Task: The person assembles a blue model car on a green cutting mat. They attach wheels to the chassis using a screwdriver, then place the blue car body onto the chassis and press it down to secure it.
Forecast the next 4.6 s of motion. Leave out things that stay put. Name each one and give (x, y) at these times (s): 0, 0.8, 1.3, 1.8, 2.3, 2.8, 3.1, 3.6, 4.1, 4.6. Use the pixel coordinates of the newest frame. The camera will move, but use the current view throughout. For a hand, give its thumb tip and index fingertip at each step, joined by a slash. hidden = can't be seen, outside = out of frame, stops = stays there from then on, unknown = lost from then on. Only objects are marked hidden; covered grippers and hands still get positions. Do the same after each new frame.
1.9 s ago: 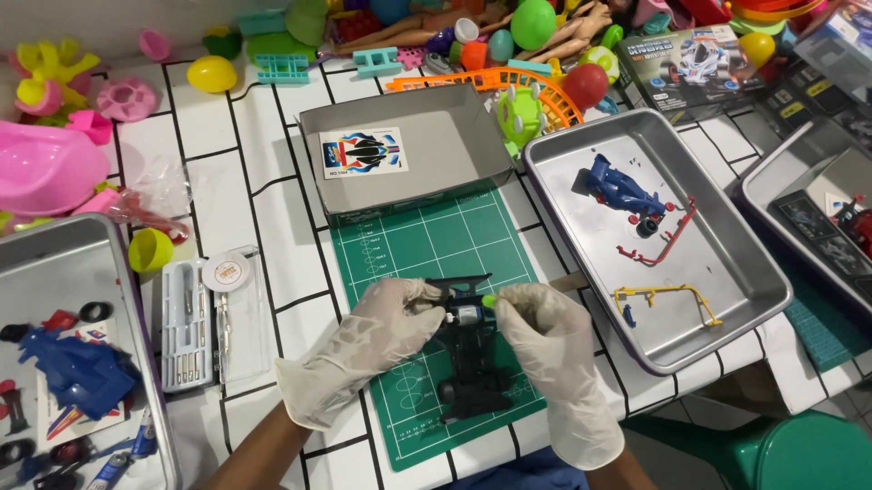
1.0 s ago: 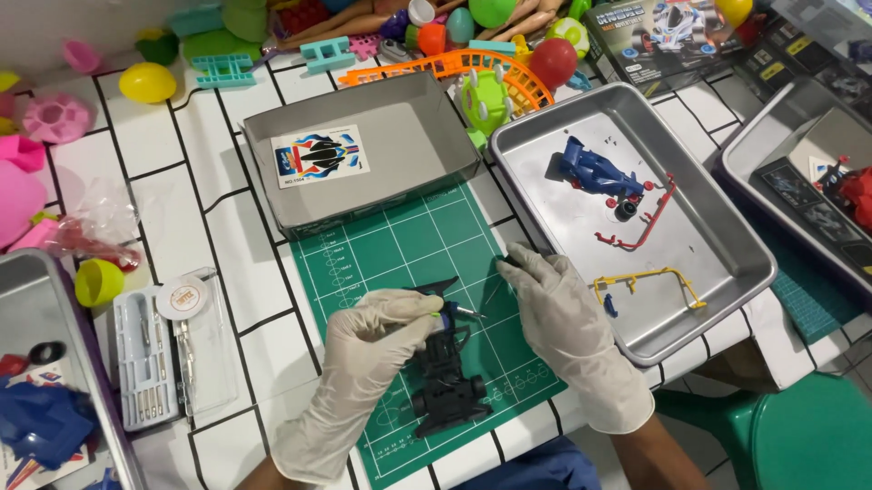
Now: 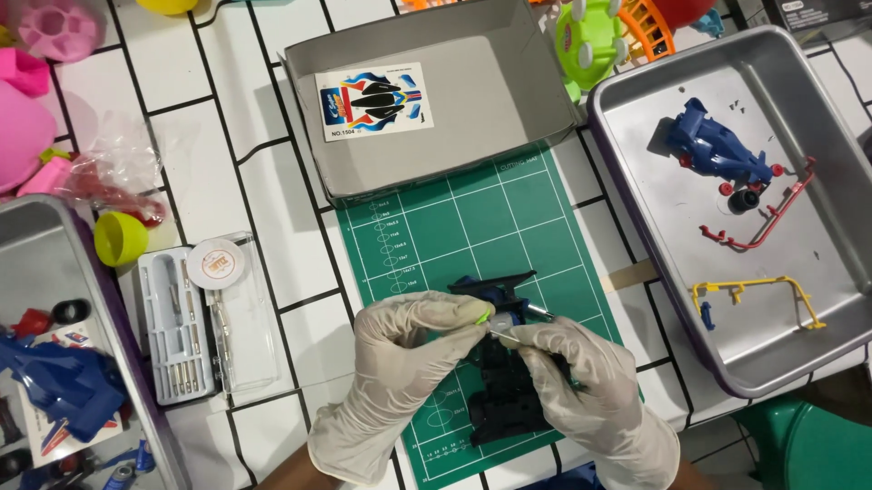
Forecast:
small lime green gear: (482, 318) hidden hidden (498, 333) (490, 400) (550, 431) (558, 450) (551, 429) (512, 405) hidden
thin metal axle rod: (503, 335) (501, 344) (499, 336) (510, 336) (505, 399) hidden hidden hidden hidden hidden
left hand: (488, 339)/(474, 309) (498, 345)/(485, 342) (485, 333)/(487, 330) (504, 342)/(500, 330) (424, 351)/(487, 280) (503, 416)/(516, 385) (565, 469)/(565, 439) (552, 440)/(546, 417) (534, 419)/(542, 362) (469, 341)/(497, 340)
right hand: (526, 348)/(520, 333) (527, 361)/(512, 358) (518, 355)/(501, 353) (533, 347)/(514, 367) (538, 409)/(513, 418) (570, 433)/(561, 439) (574, 435)/(556, 448) (563, 418)/(558, 435) (544, 388)/(530, 410) (610, 377)/(582, 369)

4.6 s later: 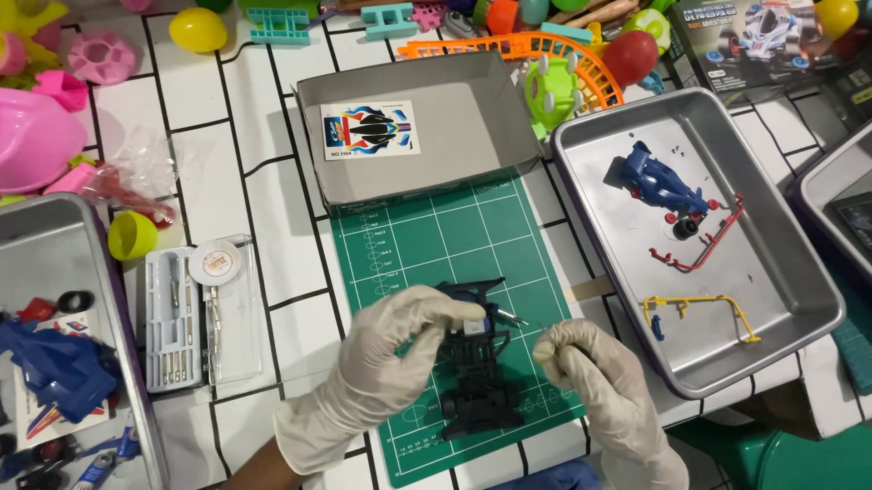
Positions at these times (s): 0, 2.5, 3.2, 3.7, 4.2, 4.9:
black toy car wheel: hidden hidden hidden (405, 324) (397, 307) (397, 307)

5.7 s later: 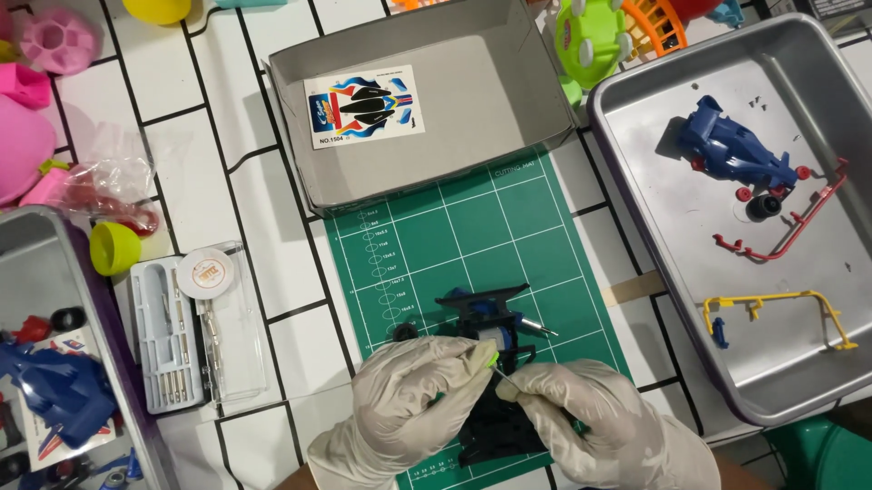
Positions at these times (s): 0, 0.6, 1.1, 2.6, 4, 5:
small lime green gear: (492, 361) (500, 365) (506, 368) (514, 485) (491, 418) hidden
thin metal axle rod: (500, 373) (501, 374) (517, 373) hidden (508, 391) hidden
left hand: (492, 366)/(467, 341) (495, 357)/(481, 354) (498, 385)/(472, 348) (519, 479)/(529, 452) (505, 430)/(503, 393) (471, 447)/(485, 400)
right hand: (536, 403)/(532, 370) (546, 395)/(530, 370) (549, 399)/(524, 385) (558, 480)/(523, 429) (540, 400)/(524, 361) (491, 427)/(515, 446)

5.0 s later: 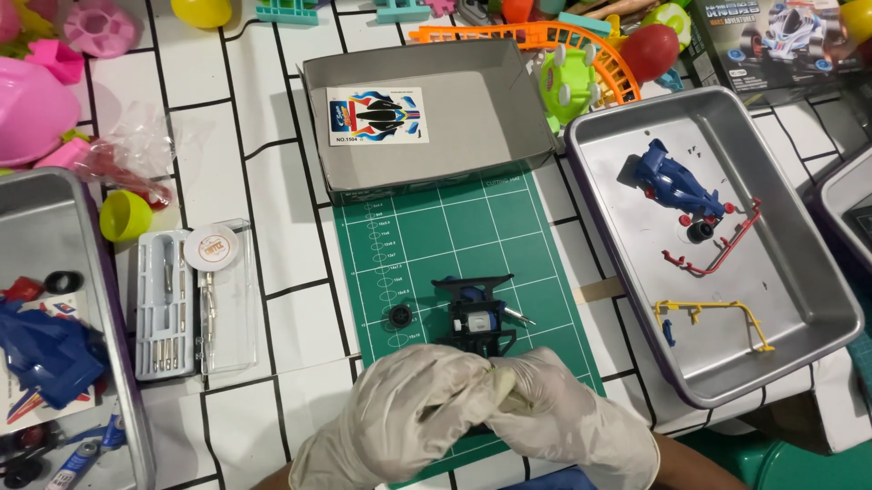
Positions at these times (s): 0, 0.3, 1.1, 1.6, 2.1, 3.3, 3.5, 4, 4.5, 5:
small lime green gear: hidden hidden hidden (355, 273) hidden (418, 349) hidden hidden hidden hidden
thin metal axle rod: hidden hidden (461, 311) (408, 274) (364, 224) (471, 337) (471, 337) (455, 351) (458, 361) (462, 357)
black toy car wheel: (399, 314) (399, 314) (399, 314) (399, 314) hidden (510, 318) (504, 321) (474, 336) stops
left hand: (465, 401)/(475, 369) (361, 395)/(423, 321) (457, 325)/(448, 311) (390, 271)/(381, 253) (349, 252)/(361, 253) (448, 344)/(440, 326) (448, 349)/(439, 343) (449, 362)/(424, 383) (449, 372)/(432, 392) (451, 372)/(433, 405)
right hand: (478, 398)/(499, 414) (499, 378)/(476, 335) (483, 340)/(482, 311) (456, 331)/(435, 286) (400, 335)/(395, 325) (527, 329)/(500, 300) (524, 331)/(496, 300) (482, 349)/(465, 314) (491, 351)/(469, 317) (484, 356)/(468, 316)

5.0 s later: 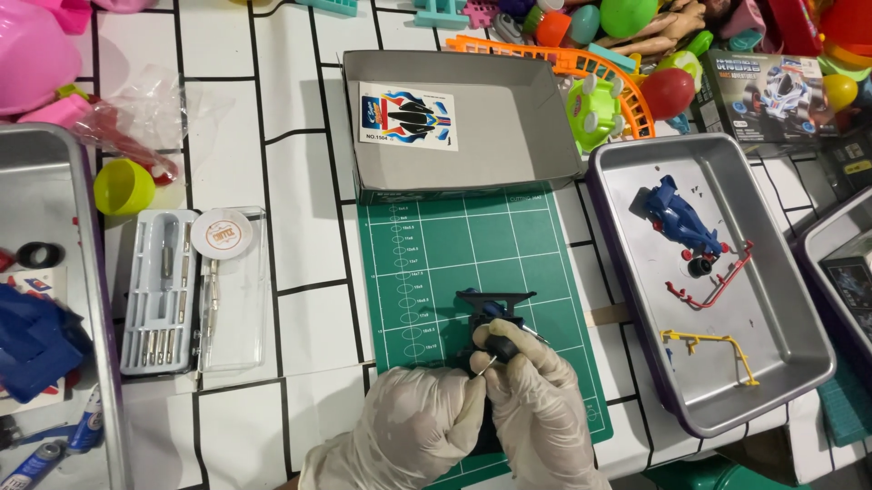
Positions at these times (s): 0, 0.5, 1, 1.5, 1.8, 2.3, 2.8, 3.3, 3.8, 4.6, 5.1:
small lime green gear: hidden hidden hidden hidden hidden hidden (469, 332) (475, 337) (465, 329) (495, 405) (495, 412)
thin metal axle rod: (486, 366) (486, 369) (491, 368) (497, 364) (504, 362) (516, 359) (507, 352) (508, 358) (488, 356) (510, 397) (504, 408)
black toy car wheel: (500, 348) (505, 353) (506, 358) (519, 357) (597, 337) (580, 401) (569, 385) (568, 393) hidden hidden hidden
left hand: (476, 381)/(454, 413) (476, 387)/(450, 423) (484, 383)/(440, 427) (480, 373)/(449, 418) (443, 324)/(469, 320) (478, 350)/(471, 331) (469, 343)/(469, 323) (478, 348)/(470, 333) (468, 340)/(467, 328) (500, 406)/(503, 396) (499, 414)/(487, 411)
right hand: (517, 367)/(496, 325) (516, 370)/(502, 335) (517, 373)/(504, 337) (540, 370)/(528, 333) (606, 355)/(607, 319) (576, 411)/(564, 373) (567, 395)/(556, 364) (566, 406)/(557, 374) (507, 421)/(514, 385) (544, 381)/(510, 376) (542, 401)/(510, 398)

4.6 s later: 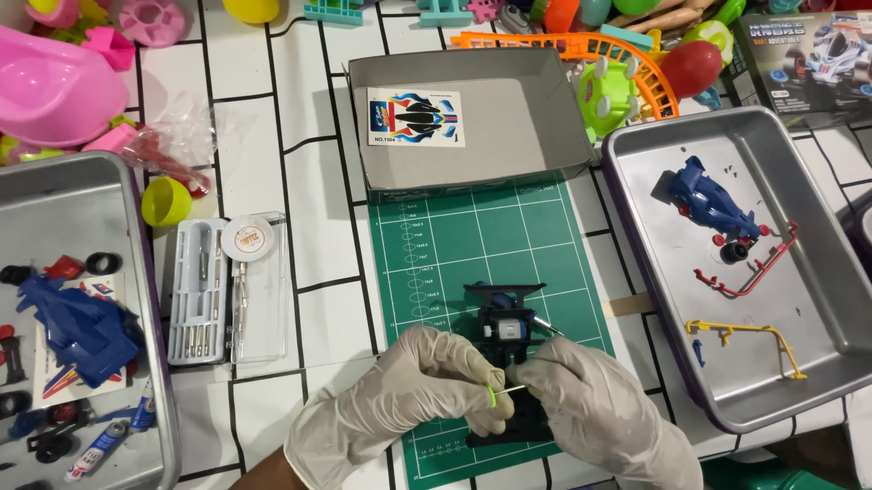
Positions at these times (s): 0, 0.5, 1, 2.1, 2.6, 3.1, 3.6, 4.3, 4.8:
small lime green gear: (492, 396) (493, 403) (508, 431) (509, 394) (547, 414) hidden hidden (572, 336) (511, 318)
thin metal axle rod: (511, 389) (508, 400) hidden (537, 371) (541, 381) (544, 391) (551, 411) (544, 350) (540, 318)
black toy car wheel: hidden hidden hidden (566, 343) hidden hidden hidden (626, 321) (590, 320)
left hand: (496, 397)/(500, 388) (496, 406)/(486, 402) (509, 424)/(500, 419) (507, 395)/(529, 381) (551, 456)/(564, 403) (558, 437)/(566, 423) (558, 455)/(574, 454) (493, 372)/(508, 330) (480, 330)/(472, 272)
right hand: (550, 374)/(514, 369) (552, 394)/(519, 391) (546, 444)/(523, 420) (555, 348)/(530, 355) (547, 343)/(526, 368) (545, 347)/(533, 372) (557, 361)/(545, 391) (634, 337)/(589, 322) (580, 326)/(558, 313)

